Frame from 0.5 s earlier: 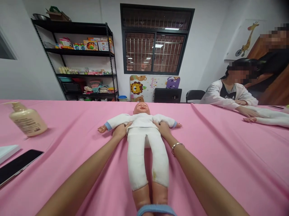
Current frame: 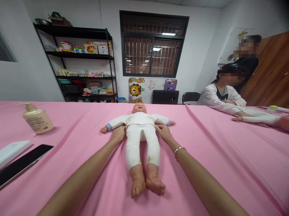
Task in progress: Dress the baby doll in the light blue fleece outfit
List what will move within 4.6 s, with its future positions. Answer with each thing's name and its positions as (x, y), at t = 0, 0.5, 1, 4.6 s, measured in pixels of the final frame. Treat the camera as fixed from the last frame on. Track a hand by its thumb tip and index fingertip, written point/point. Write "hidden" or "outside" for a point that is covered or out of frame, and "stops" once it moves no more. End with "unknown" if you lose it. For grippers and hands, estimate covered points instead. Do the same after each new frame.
baby doll in white top: (141, 128) (140, 127) (141, 130) (140, 122)
left hand: (129, 129)/(129, 131) (127, 126)/(128, 125) (131, 128)/(129, 125) unknown
right hand: (155, 126)/(155, 130) (154, 128)/(152, 127) (153, 128)/(153, 128) (144, 160)/(140, 160)

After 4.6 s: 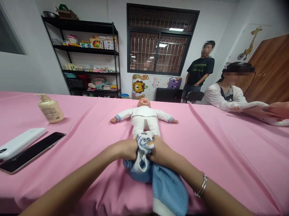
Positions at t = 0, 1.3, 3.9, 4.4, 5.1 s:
light blue fleece overalls: (154, 171) (149, 155) (151, 162) (150, 159) (144, 155)
right hand: (147, 151)/(143, 151) (148, 145)/(144, 136) (160, 129)/(153, 139) unknown

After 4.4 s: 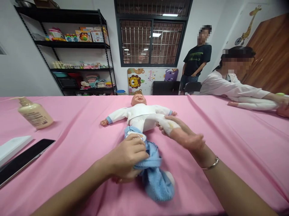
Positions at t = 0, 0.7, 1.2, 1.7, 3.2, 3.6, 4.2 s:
baby doll in white top: (142, 119) (141, 119) (142, 119) (142, 120) (141, 122) (143, 122) (145, 126)
light blue fleece overalls: (149, 162) (143, 157) (145, 147) (148, 145) (144, 142) (146, 138) (149, 142)
left hand: (144, 166)/(148, 164) (140, 132)/(142, 130) (151, 131)/(147, 126) (149, 135)/(155, 126) (127, 129)/(124, 130) unknown

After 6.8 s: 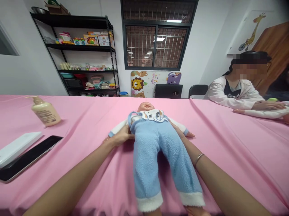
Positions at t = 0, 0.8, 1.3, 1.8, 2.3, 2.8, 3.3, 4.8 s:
light blue fleece overalls: (157, 146) (156, 146) (153, 148) (153, 148) (154, 149) (152, 148) (155, 147) (150, 146)
left hand: (139, 137)/(140, 129) (134, 125)/(135, 124) (139, 131)/(137, 118) unknown
right hand: (167, 120)/(159, 120) (169, 113)/(173, 114) unknown

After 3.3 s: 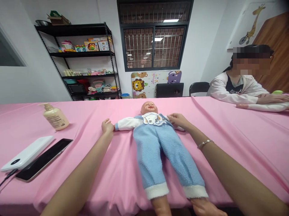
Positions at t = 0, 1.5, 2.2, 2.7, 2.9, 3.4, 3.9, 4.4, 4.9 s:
light blue fleece overalls: (159, 146) (155, 144) (152, 142) (153, 143) (154, 144) (154, 147) (154, 147) (153, 146) (154, 144)
right hand: (166, 116)/(167, 119) (162, 125)/(160, 124) (168, 122)/(165, 122) (165, 124)/(165, 119) (169, 122)/(167, 123) (181, 128)/(182, 118) (180, 112)/(196, 103) (168, 117)/(165, 119) (159, 109)/(161, 113)

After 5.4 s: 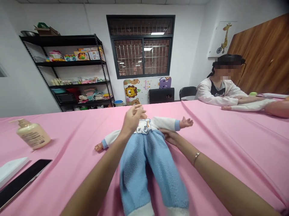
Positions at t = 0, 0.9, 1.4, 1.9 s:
light blue fleece overalls: (147, 159) (146, 159) (147, 154) (145, 153)
left hand: (142, 108)/(143, 108) (127, 138)/(123, 145) (131, 141)/(133, 136) (122, 141)/(124, 143)
right hand: (161, 126)/(159, 125) (162, 143)/(165, 144) unknown

